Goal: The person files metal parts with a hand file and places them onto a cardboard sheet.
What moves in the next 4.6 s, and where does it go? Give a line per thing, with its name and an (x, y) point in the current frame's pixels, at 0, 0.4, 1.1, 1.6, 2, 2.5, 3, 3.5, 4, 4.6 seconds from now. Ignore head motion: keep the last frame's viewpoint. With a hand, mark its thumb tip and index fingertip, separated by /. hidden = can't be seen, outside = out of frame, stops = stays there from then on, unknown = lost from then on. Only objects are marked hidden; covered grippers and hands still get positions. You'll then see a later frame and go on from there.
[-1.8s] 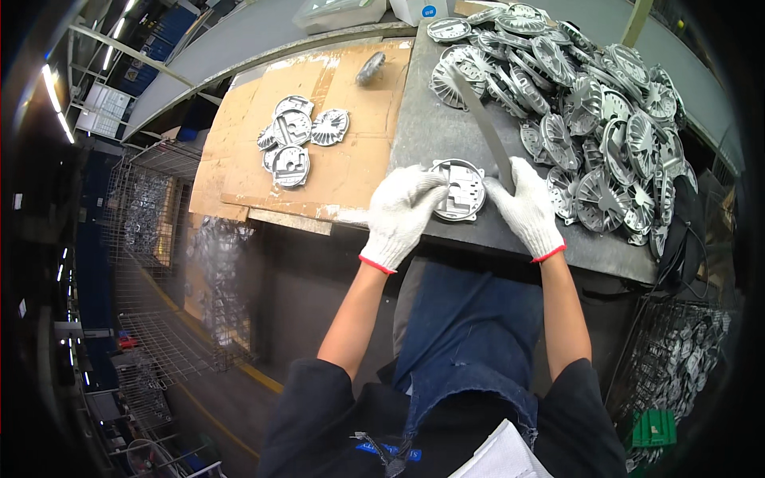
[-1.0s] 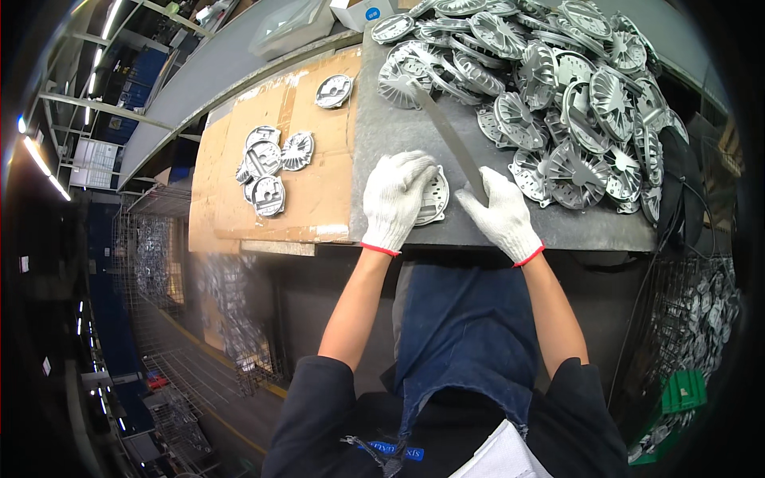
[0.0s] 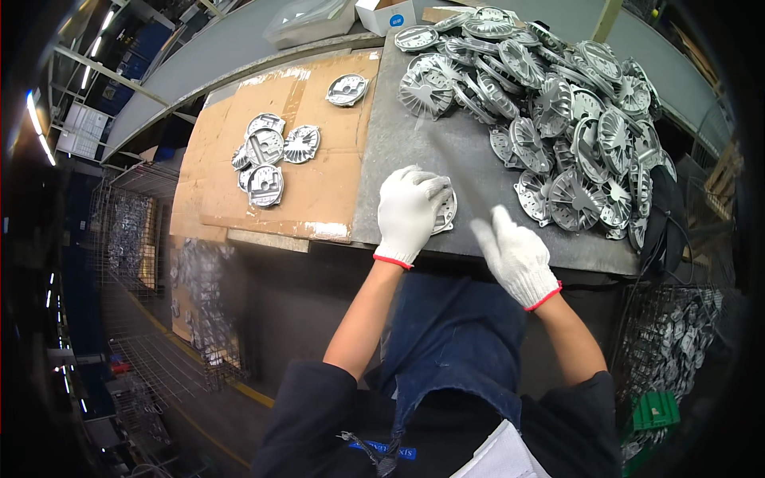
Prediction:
flat metal hand file: (455, 167) (452, 155) (440, 164) (438, 164) (439, 161) (451, 155) (448, 195) (450, 172) (432, 163) (435, 164)
round cast metal part: (429, 206) (426, 213) (425, 220) (427, 218) (428, 219) (431, 218) (432, 220) (431, 216) (425, 217) (422, 216)
left hand: (447, 193)/(444, 186) (444, 196)/(440, 190) (436, 203)/(437, 195) (442, 193)/(442, 181) (438, 200)/(439, 192) (443, 209)/(442, 200) (447, 214)/(448, 203) (447, 212)/(447, 198) (444, 208)/(444, 201) (438, 204)/(437, 196)
right hand: (478, 224)/(497, 223) (452, 217)/(484, 202) (434, 220)/(466, 210) (431, 220)/(461, 212) (443, 207)/(460, 213) (458, 199)/(468, 212) (474, 246)/(493, 237) (462, 240)/(485, 232) (435, 219)/(467, 209) (426, 215)/(460, 210)

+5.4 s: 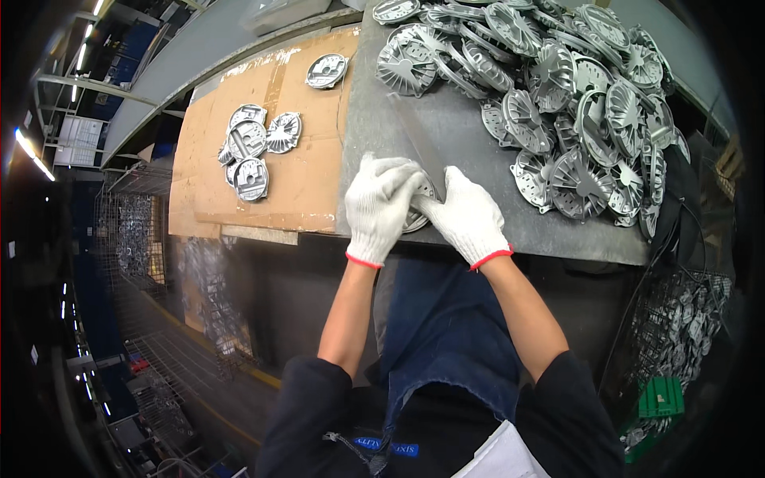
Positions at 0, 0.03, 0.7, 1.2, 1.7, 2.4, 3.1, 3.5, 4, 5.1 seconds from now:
flat metal hand file: (418, 141) (419, 143) (421, 142) (445, 103) (448, 136) (412, 137) (429, 130) (540, 98) (477, 72) (460, 133)
round cast metal part: (408, 202) (408, 202) (410, 198) (415, 193) (414, 192) (404, 197) (406, 198) (291, 141) (252, 117) (252, 117)
round cast metal part: (525, 121) (525, 121) (525, 121) (525, 121) (525, 121) (525, 121) (525, 121) (525, 121) (523, 115) (418, 193)
left hand: (413, 175)/(413, 167) (409, 174)/(411, 166) (424, 183)/(423, 176) (433, 188)/(429, 181) (434, 188)/(429, 181) (428, 191)/(427, 184) (374, 154)/(366, 158) (244, 111)/(239, 114) (275, 179)/(280, 181) (427, 166)/(425, 160)
right hand: (411, 197)/(448, 193) (412, 197)/(448, 194) (418, 193)/(450, 185) (472, 179)/(477, 180) (471, 217)/(490, 209) (415, 199)/(446, 186) (424, 193)/(447, 181) (516, 153)/(527, 158) (522, 130)/(531, 118) (465, 188)/(479, 187)

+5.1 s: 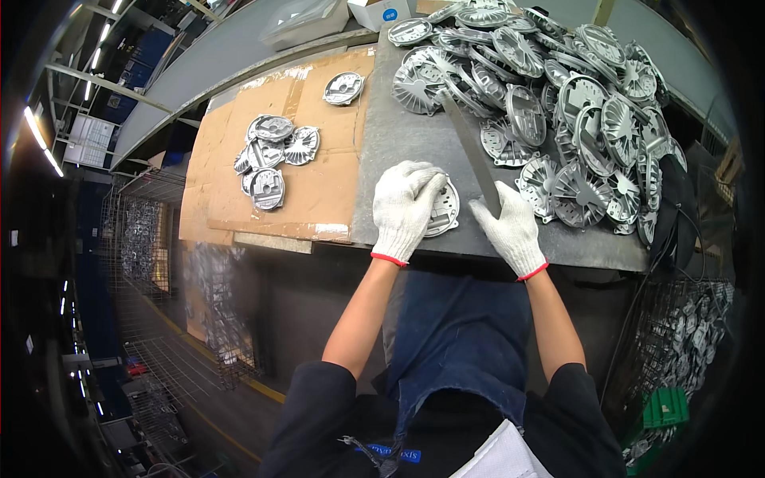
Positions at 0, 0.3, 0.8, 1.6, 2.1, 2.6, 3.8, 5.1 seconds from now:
flat metal hand file: (471, 149) (470, 147) (475, 116) (443, 109) (413, 109) (404, 114) (427, 111) (472, 136)
right hand: (475, 201)/(487, 200) (473, 202)/(487, 198) (484, 202)/(497, 196) (445, 175)/(455, 165) (435, 167)/(448, 155) (433, 167)/(444, 152) (447, 172)/(472, 157) (478, 200)/(502, 190)

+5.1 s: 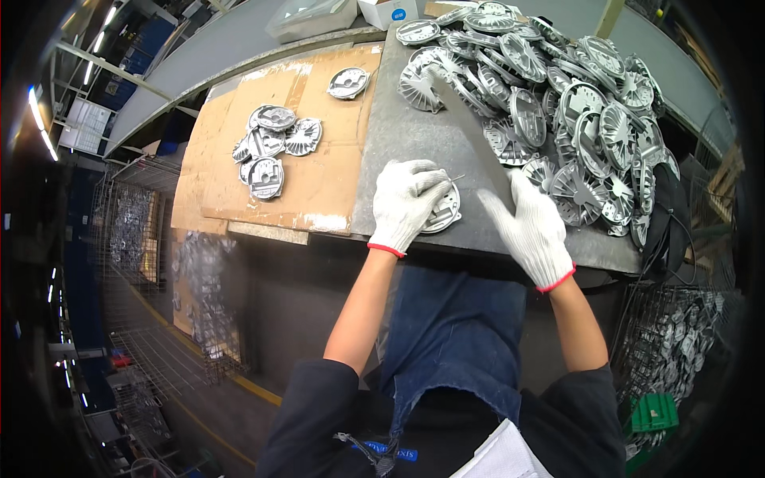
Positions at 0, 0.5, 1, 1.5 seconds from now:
flat metal hand file: (473, 135) (418, 111) (462, 122) (464, 134)
left hand: (444, 188)/(440, 177) (441, 187)/(436, 175) (430, 173)/(423, 158) (432, 180)/(426, 161)
right hand: (477, 196)/(500, 188) (436, 168)/(448, 154) (465, 181)/(471, 172) (466, 189)/(478, 180)

